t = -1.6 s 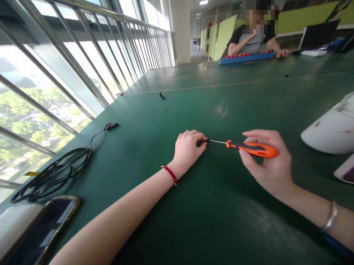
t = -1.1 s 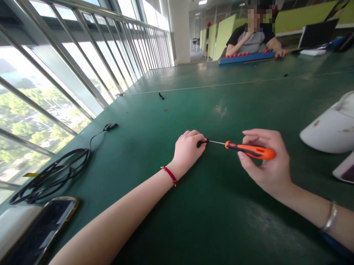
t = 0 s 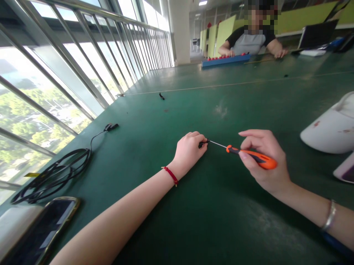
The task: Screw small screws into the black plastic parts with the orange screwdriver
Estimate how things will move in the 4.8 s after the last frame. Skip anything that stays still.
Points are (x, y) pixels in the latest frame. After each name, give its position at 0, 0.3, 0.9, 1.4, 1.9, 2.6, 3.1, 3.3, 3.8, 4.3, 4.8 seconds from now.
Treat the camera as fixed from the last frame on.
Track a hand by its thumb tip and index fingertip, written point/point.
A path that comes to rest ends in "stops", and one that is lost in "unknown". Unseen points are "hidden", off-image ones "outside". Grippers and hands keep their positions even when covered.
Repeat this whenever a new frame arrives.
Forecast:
right hand: (238, 152)/(239, 140) (239, 152)/(242, 138) (237, 153)/(242, 136) (237, 154)/(241, 139) (237, 154)/(239, 141) (237, 153)/(238, 147) (237, 153)/(239, 145) (239, 152)/(244, 135) (237, 155)/(237, 144) (236, 154)/(237, 143) (236, 154)/(234, 149)

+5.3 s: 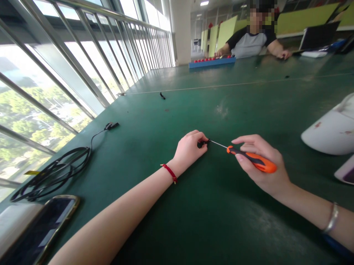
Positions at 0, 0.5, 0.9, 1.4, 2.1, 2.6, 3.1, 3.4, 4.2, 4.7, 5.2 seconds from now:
orange and black screwdriver: (247, 156) (247, 157) (247, 158) (247, 158) (249, 156) (248, 157) (249, 156) (250, 145) (249, 156) (247, 153) (247, 150)
right hand: (236, 155)/(235, 145) (234, 155)/(236, 148) (233, 156)/(234, 150) (233, 156)/(234, 147) (236, 155)/(238, 142) (234, 156)/(234, 144) (235, 154)/(237, 143) (240, 151)/(252, 130) (235, 153)/(237, 145) (236, 154)/(238, 143) (237, 153)/(239, 141)

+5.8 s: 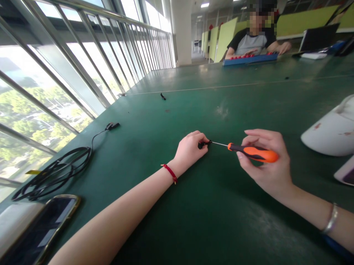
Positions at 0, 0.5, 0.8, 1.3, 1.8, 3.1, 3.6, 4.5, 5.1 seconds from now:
orange and black screwdriver: (249, 151) (252, 151) (249, 159) (246, 161) (248, 159) (249, 160) (249, 159) (248, 149) (248, 158)
right hand: (238, 154)/(243, 137) (238, 151)/(246, 134) (233, 156)/(234, 148) (231, 158)/(230, 147) (232, 157)/(232, 149) (233, 157)/(237, 143) (235, 154)/(237, 143) (238, 154)/(246, 135) (233, 156)/(241, 135)

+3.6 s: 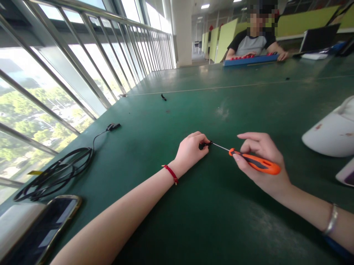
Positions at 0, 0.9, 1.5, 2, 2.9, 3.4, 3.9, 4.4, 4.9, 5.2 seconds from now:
orange and black screwdriver: (250, 160) (249, 149) (248, 158) (251, 159) (249, 152) (249, 157) (250, 155) (251, 155) (250, 158) (252, 154)
right hand: (235, 155)/(238, 143) (238, 154)/(247, 135) (234, 157)/(241, 136) (238, 154)/(247, 134) (238, 154)/(243, 142) (236, 156)/(238, 148) (238, 153)/(242, 142) (238, 153)/(241, 142) (237, 157)/(236, 150) (239, 155)/(249, 133)

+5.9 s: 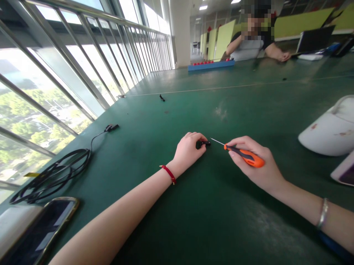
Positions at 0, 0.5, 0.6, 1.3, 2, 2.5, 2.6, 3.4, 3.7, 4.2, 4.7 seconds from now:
orange and black screwdriver: (241, 152) (236, 156) (235, 156) (236, 153) (235, 154) (232, 154) (232, 153) (233, 150) (233, 151) stops
small black plastic part: (202, 144) (202, 144) (201, 143) (203, 143) (214, 152) (212, 153) (213, 153) (203, 148) (174, 138) (103, 156) (101, 155)
left hand: (203, 145)/(207, 144) (205, 144)/(206, 144) (205, 144)/(206, 144) (207, 143)/(207, 144) (218, 154)/(218, 152) (218, 153)/(217, 152) (218, 154)/(217, 152) (206, 150)/(206, 150) (175, 141)/(176, 142) (109, 157)/(108, 157) (101, 156)/(100, 156)
right hand: (230, 155)/(229, 150) (226, 159)/(224, 154) (225, 160)/(224, 154) (226, 157)/(224, 151) (224, 157)/(221, 152) (223, 156)/(220, 152) (223, 156)/(220, 152) (226, 153)/(222, 150) (226, 155)/(222, 151) stops

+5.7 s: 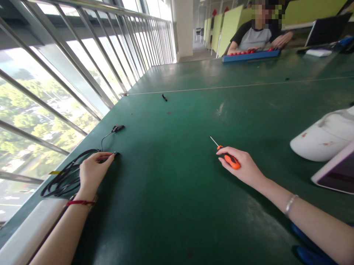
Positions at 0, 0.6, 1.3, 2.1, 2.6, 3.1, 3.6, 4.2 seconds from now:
orange and black screwdriver: (227, 157) (227, 157) (227, 158) (237, 167) (255, 168) (255, 200) stops
small black plastic part: (112, 155) (113, 156) (112, 156) (128, 154) (197, 170) (197, 168) (197, 171) (198, 173)
left hand: (115, 156)/(111, 156) (115, 157)/(111, 155) (115, 158)/(113, 156) (130, 158)/(130, 153) (200, 172)/(202, 170) (200, 169)/(205, 168) (202, 172)/(206, 170) (203, 174)/(208, 173)
right hand: (222, 161)/(218, 157) (221, 161)/(218, 157) (221, 162)/(218, 157) (229, 170)/(226, 160) (247, 172)/(247, 160) (249, 201)/(243, 193) (251, 201)/(244, 195) (250, 201)/(244, 197)

